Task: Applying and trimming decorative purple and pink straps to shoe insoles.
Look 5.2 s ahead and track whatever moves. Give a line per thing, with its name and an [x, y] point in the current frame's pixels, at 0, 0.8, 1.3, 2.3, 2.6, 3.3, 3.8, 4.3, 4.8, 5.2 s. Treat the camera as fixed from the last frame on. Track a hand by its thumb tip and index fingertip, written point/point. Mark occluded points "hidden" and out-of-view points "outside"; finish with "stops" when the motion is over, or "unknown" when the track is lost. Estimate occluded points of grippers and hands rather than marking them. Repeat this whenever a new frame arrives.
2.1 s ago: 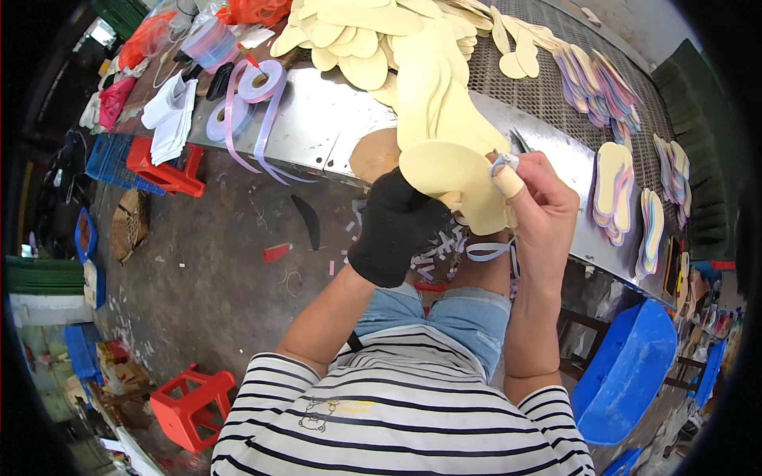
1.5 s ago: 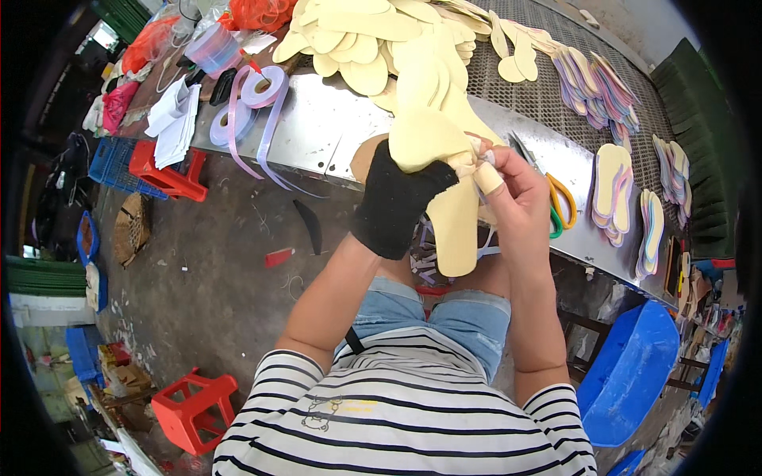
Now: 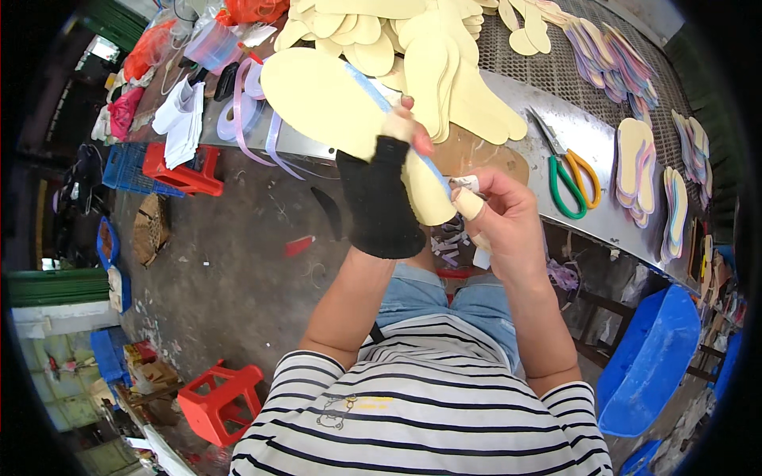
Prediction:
yellow insole: [355, 125] [367, 123] [432, 229] [421, 229] [417, 195] [411, 179] [366, 159] [357, 205] [390, 202] [387, 206]
scissors with green and orange handles: [563, 164] [563, 164] [563, 164] [563, 164] [563, 164] [563, 164] [563, 164] [560, 160] [522, 209] [467, 277]
light blue ribbon strip: [438, 178] [450, 176] [448, 210] [444, 193] [435, 170] [428, 161] [434, 187] [417, 188] [418, 186] [412, 188]
left hand: [400, 117]/[409, 105] [414, 129]/[407, 112] [420, 256]/[427, 220] [410, 185]/[419, 164] [455, 185]/[438, 134] [420, 167]/[424, 144] [384, 153]/[397, 142] [349, 173]/[369, 179] [380, 168]/[392, 173] [372, 172]/[390, 176]
right hand: [458, 195]/[455, 189] [444, 194]/[447, 195] [457, 225]/[461, 211] [453, 218]/[459, 211] [445, 199]/[453, 201] [431, 182]/[435, 180] [446, 193]/[445, 191] [572, 162]/[581, 151] [515, 248]/[524, 222] [452, 310]/[471, 275]

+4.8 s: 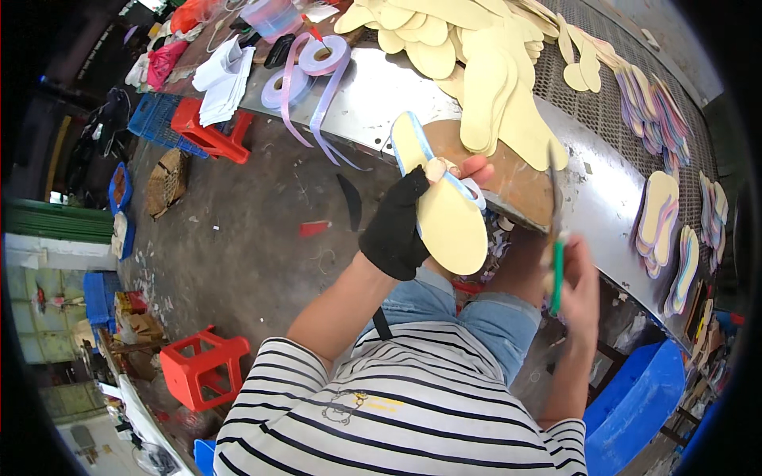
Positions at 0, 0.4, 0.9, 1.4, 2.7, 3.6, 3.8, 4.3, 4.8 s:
yellow insole: [443, 202] [443, 204] [451, 213] [482, 192] [508, 238] [516, 248] [509, 238] [513, 205] [508, 198]
scissors with green and orange handles: [557, 236] [498, 290] [503, 279] [596, 203] stops
left hand: [440, 168]/[449, 175] [435, 170]/[450, 178] [446, 181]/[458, 184] [496, 195]/[492, 184] [530, 151]/[517, 164] [522, 177]/[518, 187] [516, 180]/[511, 187] [506, 179]/[510, 173] [499, 179]/[510, 176]
right hand: [541, 272]/[553, 248] [473, 319]/[496, 290] [484, 312]/[510, 293] [518, 240]/[524, 242] [520, 208]/[525, 224] [543, 186]/[538, 203] [539, 185]/[535, 203] [527, 195]/[525, 212] [546, 206]/[553, 184]

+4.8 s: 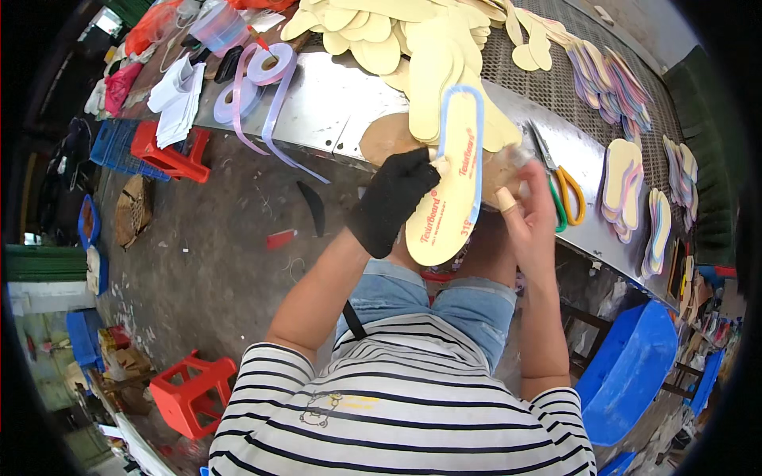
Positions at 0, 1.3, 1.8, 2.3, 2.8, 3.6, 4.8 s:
yellow insole: [452, 181] [664, 207] [656, 215] stops
yellow insole: hidden hidden hidden hidden [432, 83] [435, 78] [425, 123]
light blue ribbon strip: hidden [444, 155] [462, 163] [489, 175] [515, 184] [503, 182] [480, 223]
stack of yellow insoles: [430, 77] [430, 77] [430, 77] [430, 77] [430, 77] [430, 77] [456, 135]
left hand: [445, 164]/[457, 160] [434, 147]/[452, 109] [448, 135]/[463, 119] [450, 151]/[477, 153] [450, 250]/[452, 253] [426, 98]/[421, 104] [413, 160]/[423, 122]
right hand: [497, 184]/[502, 162] [662, 233]/[663, 233] [597, 194]/[602, 184] [489, 181]/[485, 161] [573, 128]/[563, 122] [560, 128]/[561, 107] [477, 192]/[475, 179]

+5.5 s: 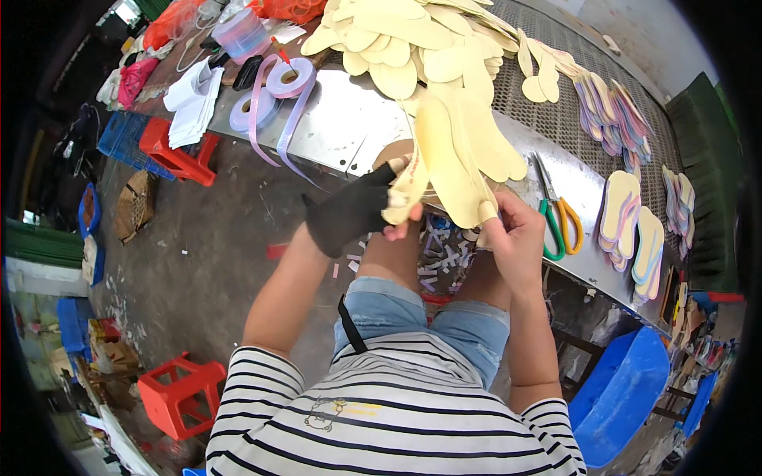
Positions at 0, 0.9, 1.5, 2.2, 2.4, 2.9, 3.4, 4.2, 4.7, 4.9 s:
yellow insole: [408, 173] [465, 208] [439, 186] [476, 204] [476, 206] [478, 208] [453, 195] [442, 179] [413, 163] [416, 165]
light blue ribbon strip: hidden [495, 243] [510, 258] [509, 202] [508, 202] [506, 195] [489, 194] [466, 176] [459, 213] [464, 213]
stack of yellow insoles: [455, 164] [483, 131] stops
left hand: [404, 187]/[419, 165] [467, 200]/[469, 165] [421, 178]/[422, 153] [467, 208]/[465, 177] [471, 211]/[470, 183] [475, 214]/[475, 186] [470, 177]/[481, 153] [454, 180]/[462, 160] [437, 176]/[441, 154] [443, 179]/[444, 156]
right hand: [482, 217]/[481, 204] [480, 238]/[476, 231] [546, 217]/[540, 209] [515, 196]/[508, 180] [511, 197]/[504, 182] [518, 195]/[524, 200] [499, 203]/[494, 203] [468, 200]/[465, 192] [473, 221]/[468, 218] [468, 228]/[466, 227]

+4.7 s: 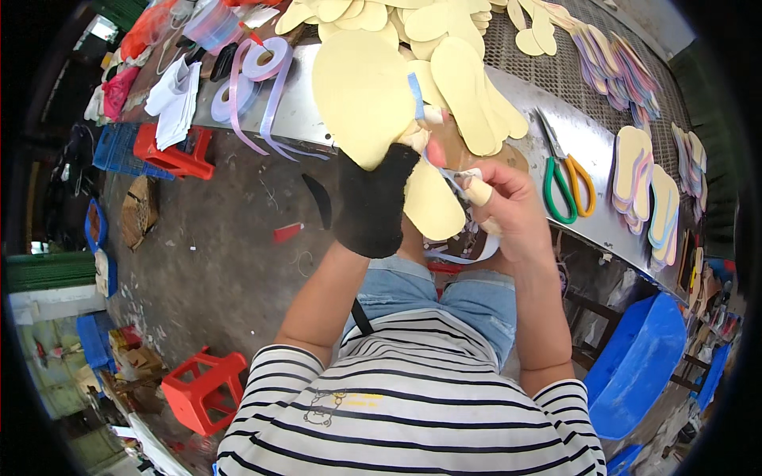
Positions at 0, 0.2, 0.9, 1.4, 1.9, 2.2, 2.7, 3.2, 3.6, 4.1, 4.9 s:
yellow insole: [383, 125] [387, 127] [411, 122] [430, 126] [457, 153] [408, 121] [452, 219] [418, 265] [440, 242] [425, 218] [398, 163]
light blue ribbon strip: [450, 177] [456, 177] [454, 173] [455, 172] [474, 184] [457, 176] [470, 202] [495, 208] [464, 193] [445, 200] [455, 181]
left hand: [418, 138]/[422, 112] [425, 140]/[425, 115] [435, 125]/[427, 94] [451, 138]/[446, 117] [470, 197]/[469, 171] [442, 150]/[439, 136] [418, 229]/[420, 199] [445, 241]/[449, 221] [438, 194]/[451, 175] [442, 169]/[436, 154] [427, 149]/[437, 145]
right hand: [468, 185]/[463, 183] [463, 194]/[461, 193] [460, 198]/[469, 203] [449, 195]/[457, 203] [485, 135]/[486, 148] [465, 160]/[465, 147] [465, 223]/[462, 191] [553, 215]/[552, 202] [476, 229]/[483, 225] [460, 212]/[463, 205] [472, 182]/[466, 178]

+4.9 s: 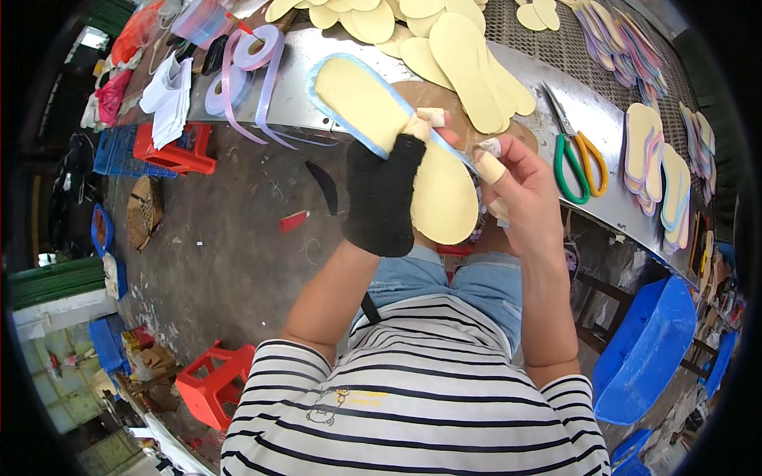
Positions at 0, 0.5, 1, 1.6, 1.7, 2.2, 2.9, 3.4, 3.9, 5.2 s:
yellow insole: [399, 143] [406, 180] [395, 235] [388, 238] [390, 241] [401, 224] [460, 163] [490, 221] [476, 198] [489, 227]
scissors with green and orange handles: [573, 142] [573, 142] [567, 144] [471, 287] [461, 286] [536, 242] [575, 131] stops
light blue ribbon strip: [462, 159] [466, 202] [429, 207] [417, 200] [417, 205] [417, 198] [482, 146] [518, 206] [498, 202] [468, 220]
left hand: [429, 125]/[441, 121] [439, 184]/[434, 169] [399, 199]/[406, 201] [387, 199]/[399, 200] [386, 200]/[402, 200] [403, 195]/[415, 191] [478, 168]/[477, 165] [497, 187]/[497, 176] [471, 109]/[473, 113] [496, 159]/[495, 166]
right hand: [480, 160]/[473, 156] [490, 170]/[479, 153] [584, 172]/[593, 158] [460, 312]/[484, 284] [450, 308]/[477, 283] [519, 250]/[542, 252] [488, 192]/[498, 197] [515, 138]/[521, 146] [494, 172]/[511, 180] [520, 151]/[512, 164]

